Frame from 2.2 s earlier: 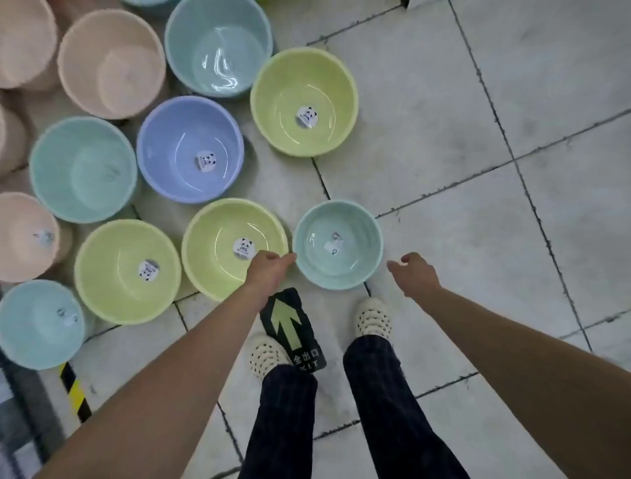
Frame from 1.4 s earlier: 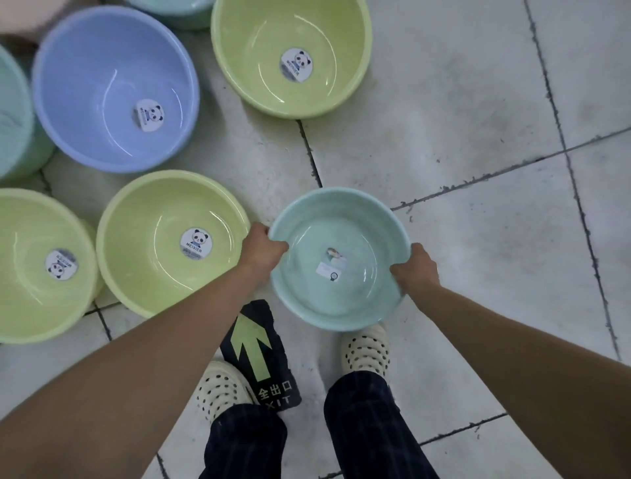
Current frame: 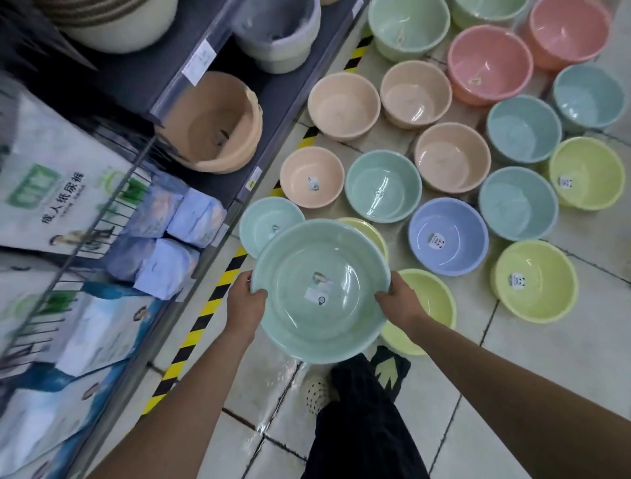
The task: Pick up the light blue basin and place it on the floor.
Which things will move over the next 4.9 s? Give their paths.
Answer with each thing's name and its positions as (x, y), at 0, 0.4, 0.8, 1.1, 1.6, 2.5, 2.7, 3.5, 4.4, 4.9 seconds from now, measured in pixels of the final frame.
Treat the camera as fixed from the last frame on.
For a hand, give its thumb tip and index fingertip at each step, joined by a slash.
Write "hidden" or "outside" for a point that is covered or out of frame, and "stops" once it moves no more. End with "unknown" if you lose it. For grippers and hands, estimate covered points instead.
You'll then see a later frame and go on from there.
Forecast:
small light blue basin with sticker: (320, 290) (292, 248) (279, 228) (271, 223) (273, 231) (306, 172) (313, 173) (306, 176) (406, 200) (609, 361)
left hand: (263, 296)/(266, 278) (244, 260)/(244, 247) (243, 241)/(241, 235) (239, 234)/(239, 235) (246, 240)/(244, 238) (274, 175)/(273, 174) (283, 173)/(282, 174) (277, 173)/(279, 172) (366, 179)/(374, 174) (549, 287)/(563, 291)
right hand: (382, 296)/(378, 277) (342, 246)/(341, 235) (318, 225)/(320, 219) (306, 220)/(308, 215) (304, 227)/(307, 223) (338, 178)/(341, 172) (341, 181)/(345, 176) (334, 185)/(339, 177) (437, 236)/(447, 221) (621, 430)/outside

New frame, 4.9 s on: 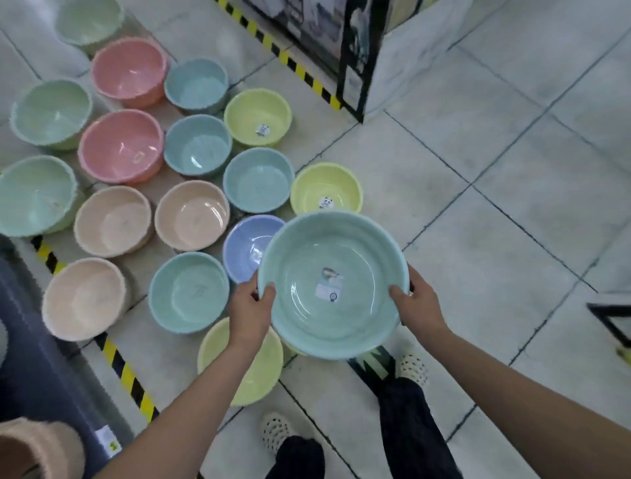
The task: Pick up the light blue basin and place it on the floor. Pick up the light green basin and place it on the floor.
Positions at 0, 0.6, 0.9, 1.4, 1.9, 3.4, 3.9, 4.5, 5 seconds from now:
small light blue basin with sticker: (333, 284) (523, 209) (501, 190) (457, 203) (442, 214) (438, 206) stops
light green basin with panda sticker: (308, 310) (308, 310) (308, 310) (308, 310) (308, 310) (308, 310) (315, 311) (322, 312) (253, 339)
left hand: (270, 285)/(276, 277) (476, 195)/(475, 197) (462, 179)/(462, 173) (430, 205)/(426, 198) (418, 216)/(417, 208) (303, 351)/(303, 346) (308, 347)/(302, 357) (305, 354)/(301, 358) (239, 396)/(231, 400)
right hand: (395, 288)/(393, 257) (594, 215)/(590, 197) (558, 193)/(557, 180) (491, 205)/(493, 195) (470, 218)/(473, 210) (337, 268)/(338, 262) (326, 283)/(322, 269) (325, 277)/(325, 270) (260, 295)/(263, 291)

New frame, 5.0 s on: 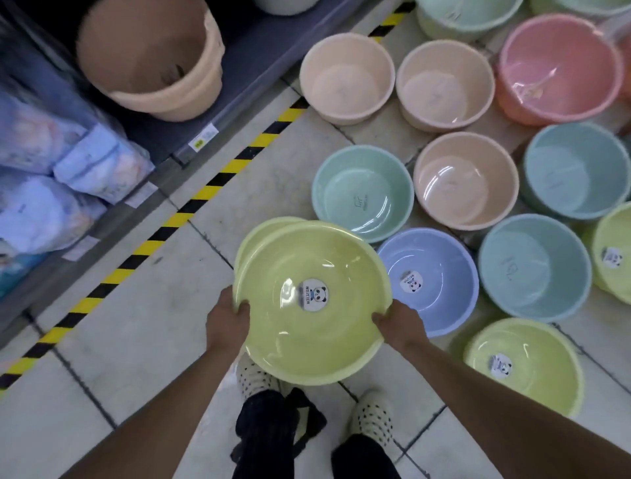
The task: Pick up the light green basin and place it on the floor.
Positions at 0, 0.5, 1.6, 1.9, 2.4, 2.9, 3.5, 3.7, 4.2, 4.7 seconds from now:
light green basin with panda sticker: (313, 302) (292, 265) (348, 312) (462, 374) outside (540, 405) (510, 394) (514, 407) (472, 321) (431, 290)
left hand: (243, 303)/(239, 289) (240, 262)/(237, 255) (293, 280)/(296, 278) (412, 318)/(414, 312) (581, 412)/(590, 404) (524, 359)/(524, 359) (494, 347)/(497, 342) (492, 351)/(490, 344) (430, 279)/(428, 273) (394, 258)/(388, 252)
right hand: (377, 317)/(382, 319) (337, 278)/(343, 280) (416, 333)/(416, 326) (554, 434)/(554, 423) outside (578, 464)/(579, 467) (540, 448)/(539, 452) (558, 463)/(559, 466) (543, 362)/(546, 361) (481, 325)/(485, 324)

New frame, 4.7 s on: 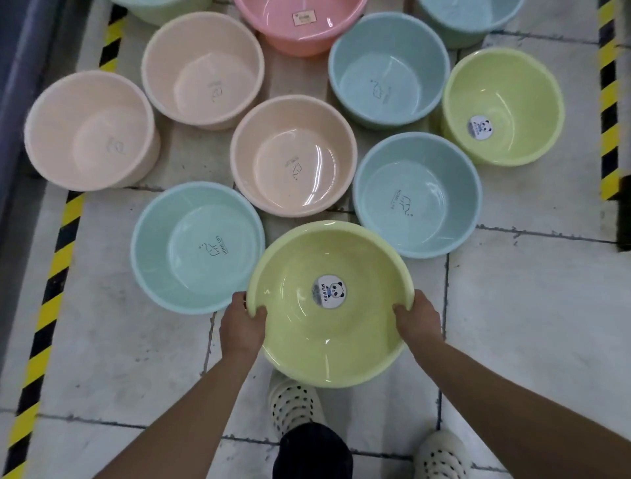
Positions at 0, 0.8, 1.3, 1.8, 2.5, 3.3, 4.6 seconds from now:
light green basin with panda sticker: (330, 303) (327, 315) (394, 332) outside (611, 41) (509, 114) outside
left hand: (263, 306)/(254, 302) (266, 319)/(263, 305) (263, 320)/(264, 286) outside (533, 4)/(523, 7) (463, 90)/(450, 88) outside
right hand: (400, 306)/(406, 298) (392, 309)/(395, 289) (541, 313)/(526, 271) outside outside (555, 141)/(562, 137) outside

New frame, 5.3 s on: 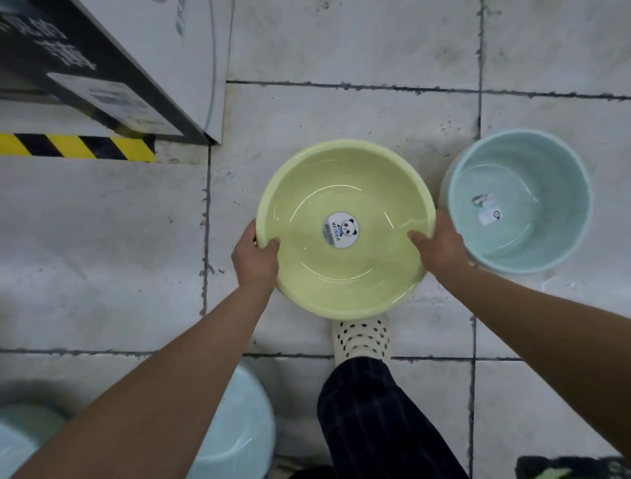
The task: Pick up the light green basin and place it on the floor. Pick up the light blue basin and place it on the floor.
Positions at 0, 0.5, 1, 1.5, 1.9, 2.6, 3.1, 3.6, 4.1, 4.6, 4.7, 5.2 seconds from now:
light blue basin with elephant print: (225, 430) (225, 430) (225, 430) (225, 430) (208, 406) outside outside outside outside (16, 459) (6, 469) outside
left hand: (276, 240)/(269, 222) (229, 283)/(230, 266) outside outside outside outside outside outside outside outside outside outside
right hand: (411, 232)/(425, 218) (409, 251)/(414, 236) (138, 448)/(165, 383) (185, 417)/(193, 374) (212, 380)/(218, 348) outside/(89, 442) outside outside outside outside/(5, 402) outside outside

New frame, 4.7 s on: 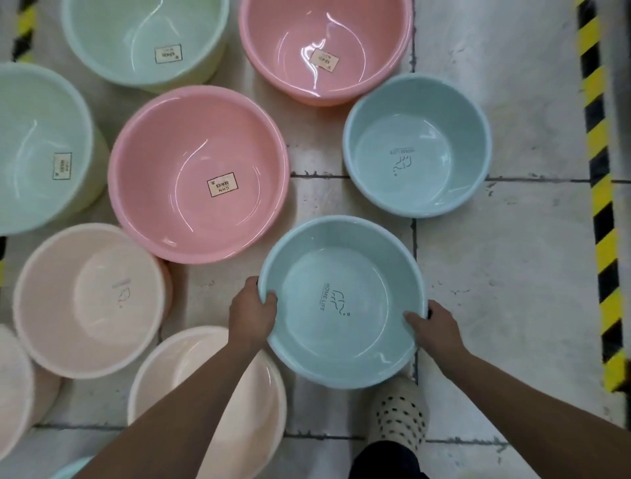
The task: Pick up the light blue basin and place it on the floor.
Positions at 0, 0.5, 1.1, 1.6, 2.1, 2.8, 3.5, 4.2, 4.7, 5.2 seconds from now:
light blue basin with elephant print: (343, 301) (400, 216) (433, 143) (426, 208) (364, 327) (166, 464) (209, 419) outside outside outside
left hand: (269, 291)/(265, 282) (309, 210)/(310, 196) (360, 143)/(364, 132) (358, 205)/(358, 198) (273, 335)/(272, 321) outside outside/(150, 476) outside outside outside
right hand: (408, 312)/(410, 308) (492, 227)/(491, 220) (504, 166)/(502, 150) (492, 221)/(505, 199) (468, 340)/(470, 293) (236, 427)/(243, 394) (259, 393)/(266, 367) outside/(101, 458) outside outside

